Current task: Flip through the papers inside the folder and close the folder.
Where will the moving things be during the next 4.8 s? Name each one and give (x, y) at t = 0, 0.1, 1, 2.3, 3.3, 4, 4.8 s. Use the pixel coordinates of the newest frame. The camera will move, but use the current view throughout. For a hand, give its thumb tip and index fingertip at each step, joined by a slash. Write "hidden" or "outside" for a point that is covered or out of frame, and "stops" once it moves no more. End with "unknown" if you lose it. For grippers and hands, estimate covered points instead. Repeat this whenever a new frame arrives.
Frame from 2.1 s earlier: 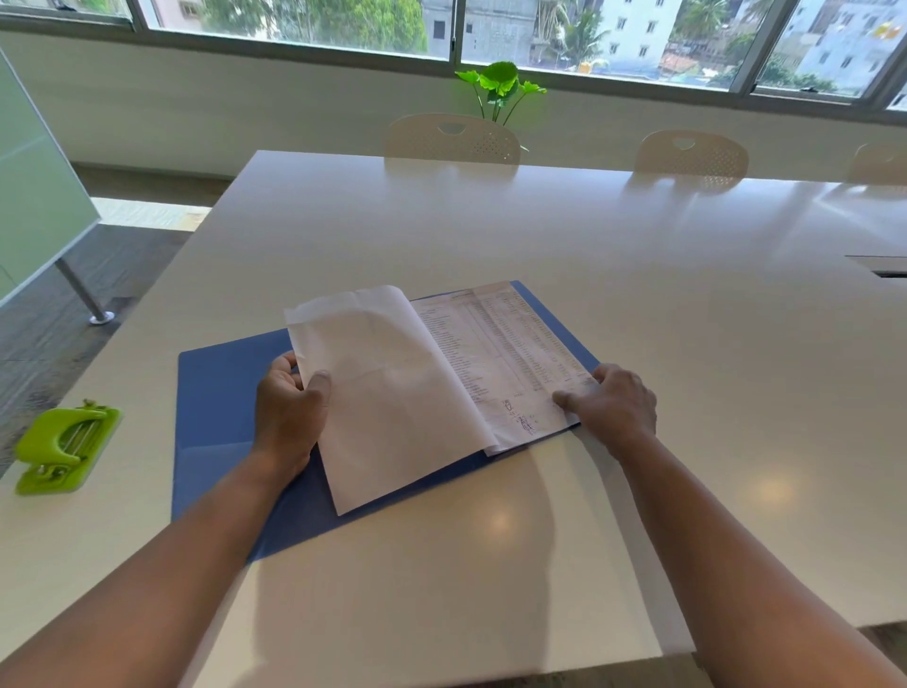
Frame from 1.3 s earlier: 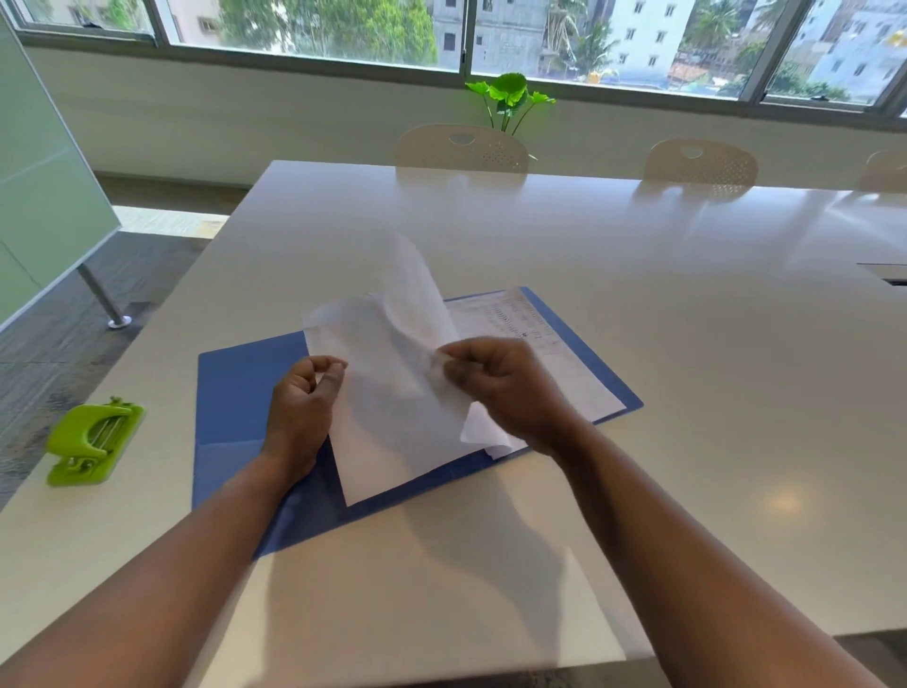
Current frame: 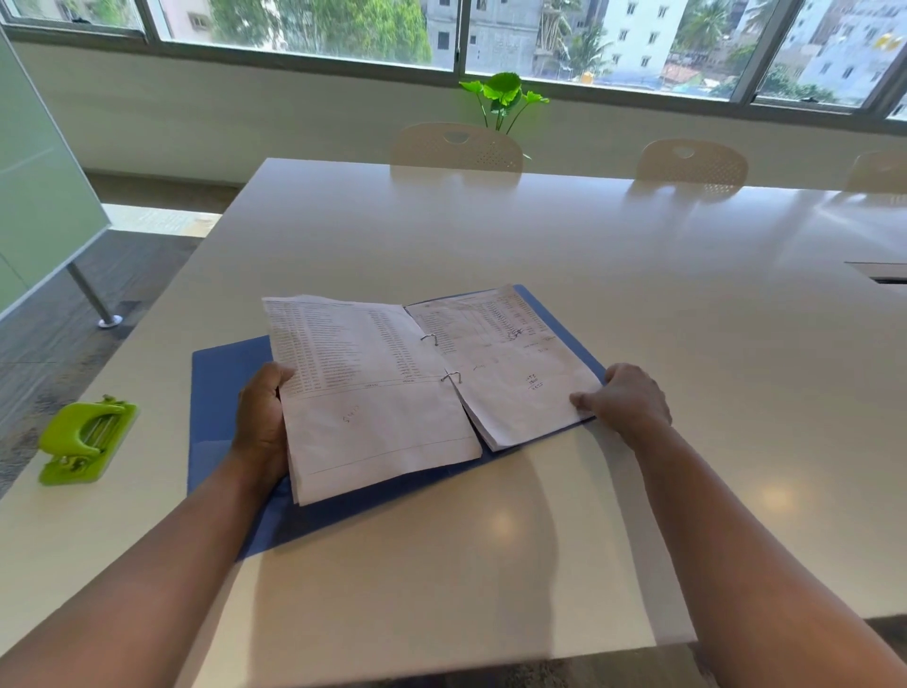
left hand: (296, 370)/(312, 367) (299, 371)/(312, 368) (299, 372)/(313, 367) (293, 368)/(318, 352) (296, 370)/(319, 356) (293, 341)/(328, 354) (295, 374)/(300, 364)
right hand: (569, 399)/(599, 393) (580, 398)/(597, 383) (525, 312)/(523, 321) (571, 392)/(608, 387) (594, 330)/(593, 336) (331, 417)/(343, 427) (550, 385)/(589, 376)

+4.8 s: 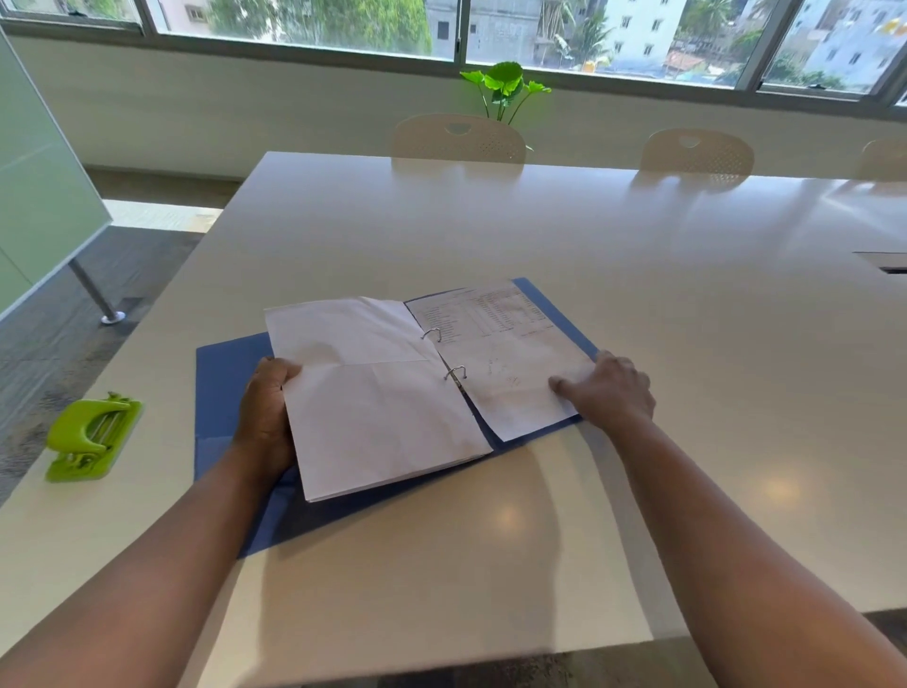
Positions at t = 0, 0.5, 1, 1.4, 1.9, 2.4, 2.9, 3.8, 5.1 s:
blue ring binder folder: (412, 413) (412, 413) (412, 413) (412, 413) (412, 413) (412, 413) (412, 413) (412, 413) (411, 386)
stack of printed white papers: (442, 380) (446, 381) (402, 382) (345, 397) (353, 404) (409, 333) (507, 358) (529, 362) (525, 369)
left hand: (300, 370)/(305, 360) (300, 374)/(299, 353) (306, 371)/(322, 360) (290, 342)/(330, 344) (299, 359)/(324, 353) (369, 277)/(386, 268) (480, 297)/(487, 301) (459, 386)/(431, 329) (450, 386)/(441, 325)
right hand: (556, 379)/(595, 370) (572, 364)/(587, 352) (462, 323)/(471, 317) (357, 404)/(359, 401) (412, 363)/(418, 358) (461, 383)/(453, 393) (545, 344)/(513, 355) (576, 370)/(575, 359) (455, 385)/(442, 385)

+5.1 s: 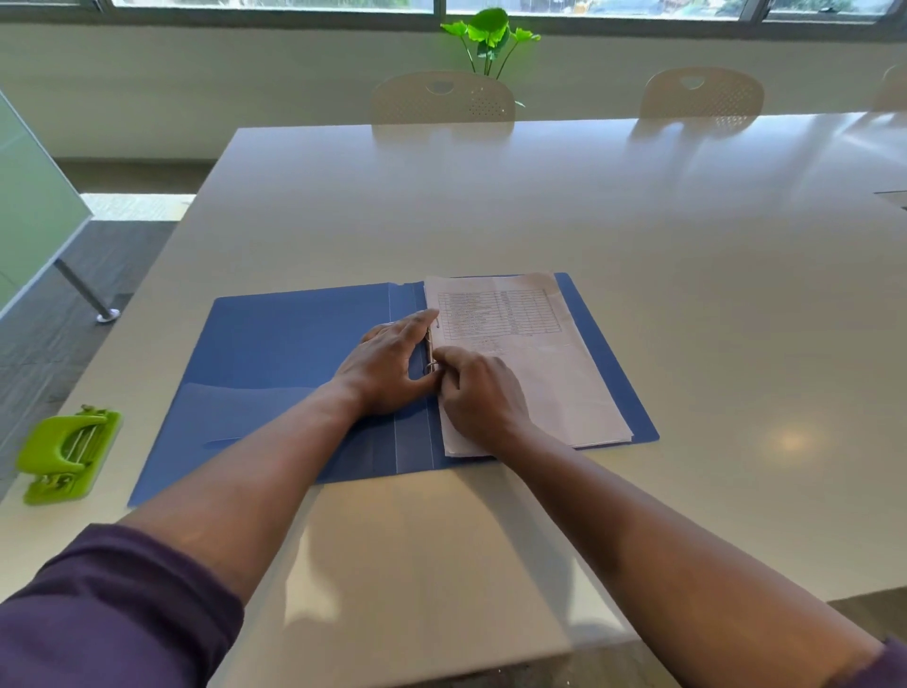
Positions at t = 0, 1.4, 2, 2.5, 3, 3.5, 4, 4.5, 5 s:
blue ring binder folder: (404, 376) (412, 368) (415, 364) (471, 336) (536, 351) (513, 353) (409, 328) (402, 335) (404, 335)
stack of printed white papers: (522, 359) (527, 396) (527, 396) (527, 396) (543, 445) (512, 447) hidden hidden hidden
left hand: (446, 372)/(432, 307) (206, 341)/(193, 344) (187, 233)/(195, 238) (430, 218)/(443, 225) (469, 360)/(466, 325) (469, 360)/(446, 345) (352, 326)/(336, 314) (351, 330)/(329, 318) (352, 332)/(341, 301)
right hand: (451, 371)/(436, 372) (437, 375)/(435, 369) (439, 372)/(438, 367) (537, 240)/(512, 258) (606, 308)/(612, 328) (564, 356)/(602, 360) (472, 343)/(497, 320) (458, 346)/(488, 328) (459, 346)/(482, 327)

